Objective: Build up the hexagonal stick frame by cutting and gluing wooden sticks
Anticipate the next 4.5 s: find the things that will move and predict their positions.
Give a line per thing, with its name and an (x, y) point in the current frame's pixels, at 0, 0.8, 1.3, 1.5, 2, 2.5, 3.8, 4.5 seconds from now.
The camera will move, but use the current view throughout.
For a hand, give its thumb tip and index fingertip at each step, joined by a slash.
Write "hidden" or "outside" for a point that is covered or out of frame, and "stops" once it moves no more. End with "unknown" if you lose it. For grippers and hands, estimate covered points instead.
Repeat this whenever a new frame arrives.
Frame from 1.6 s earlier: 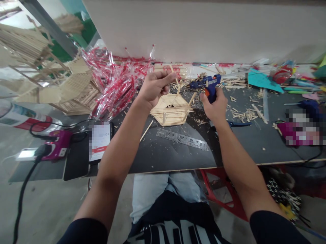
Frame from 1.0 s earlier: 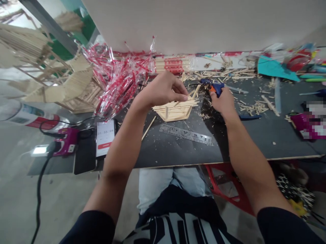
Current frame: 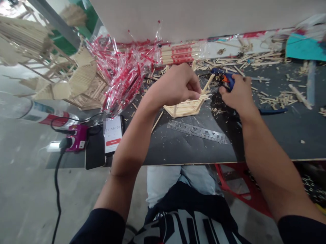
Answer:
left hand: (195, 97)/(198, 98) (195, 99)/(196, 99) (194, 99)/(195, 99) (194, 98)/(196, 98) (192, 99)/(194, 100) stops
right hand: (221, 90)/(230, 77) (221, 90)/(230, 77) (219, 90)/(228, 78) (219, 90)/(227, 77) (219, 91)/(229, 78) (216, 80)/(212, 81) (197, 104)/(201, 101) (197, 106)/(200, 102)

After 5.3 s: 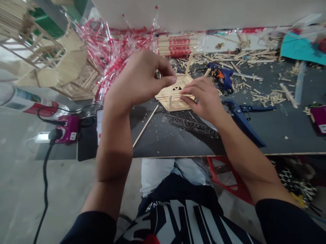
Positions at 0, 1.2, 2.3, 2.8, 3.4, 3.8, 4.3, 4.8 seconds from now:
left hand: (176, 82)/(175, 85) (172, 99)/(173, 94) (175, 101)/(173, 92) (175, 101)/(174, 93) (175, 102)/(174, 94) (175, 102)/(174, 94) (174, 100)/(174, 90) (173, 101)/(172, 88)
right hand: (178, 100)/(178, 97) (179, 98)/(180, 98) (182, 103)/(183, 93) (184, 98)/(186, 96) (186, 99)/(187, 97) (186, 97)/(186, 97) (186, 98)/(186, 97) (185, 101)/(186, 96)

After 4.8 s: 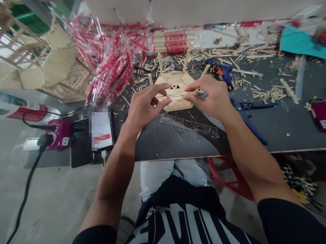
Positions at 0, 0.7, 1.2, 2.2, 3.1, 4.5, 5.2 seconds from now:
left hand: (171, 101)/(170, 87) (168, 100)/(168, 92) (167, 101)/(167, 93) (169, 101)/(170, 90) (168, 98)/(166, 89) (160, 91)/(163, 92) (163, 102)/(160, 106)
right hand: (184, 101)/(185, 95) (191, 95)/(192, 94) (190, 97)/(194, 92) (194, 95)/(196, 94) (191, 100)/(193, 89) (205, 78)/(205, 79) (199, 80)/(198, 77)

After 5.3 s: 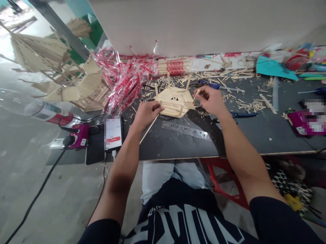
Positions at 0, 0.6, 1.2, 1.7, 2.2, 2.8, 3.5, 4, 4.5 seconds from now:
clear plastic stencil ruler: (186, 130) (186, 130) (186, 130) (186, 130) (186, 130) (186, 130) (185, 130) (190, 118) (189, 109)
left hand: (162, 109)/(160, 112) (158, 104)/(159, 105) (161, 104)/(162, 103) (158, 108)/(161, 106) (160, 108)/(162, 106) (169, 111)/(168, 112) (168, 109)/(169, 109) (166, 104)/(166, 108) (169, 106)/(166, 106)
right hand: (193, 96)/(193, 95) (190, 104)/(194, 104) (192, 112)/(197, 111) (188, 109)/(191, 108) (186, 107)/(188, 108) (194, 109)/(197, 108) (195, 135)/(196, 132) (212, 122)/(211, 121) (206, 107)/(208, 107)

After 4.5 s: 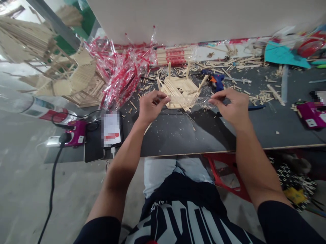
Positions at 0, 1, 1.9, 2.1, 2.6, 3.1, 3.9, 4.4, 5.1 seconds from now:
clear plastic stencil ruler: (191, 102) (179, 108) (181, 104) (189, 101) (194, 103) (195, 100) stops
left hand: (169, 99)/(166, 100) (183, 113)/(183, 113) (177, 106)/(168, 93) (160, 90)/(160, 99) (174, 101)/(172, 110) (169, 99)/(168, 102) stops
right hand: (209, 99)/(211, 100) (196, 109)/(199, 110) (198, 108)/(200, 108) (215, 109)/(208, 105) (208, 100)/(218, 92) (210, 99)/(222, 94) (209, 99)/(220, 93) stops

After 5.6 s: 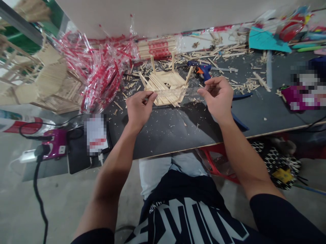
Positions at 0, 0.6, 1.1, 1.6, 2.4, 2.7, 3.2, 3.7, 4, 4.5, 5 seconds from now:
clear plastic stencil ruler: (181, 94) (182, 94) (183, 95) (186, 95) (187, 90) stops

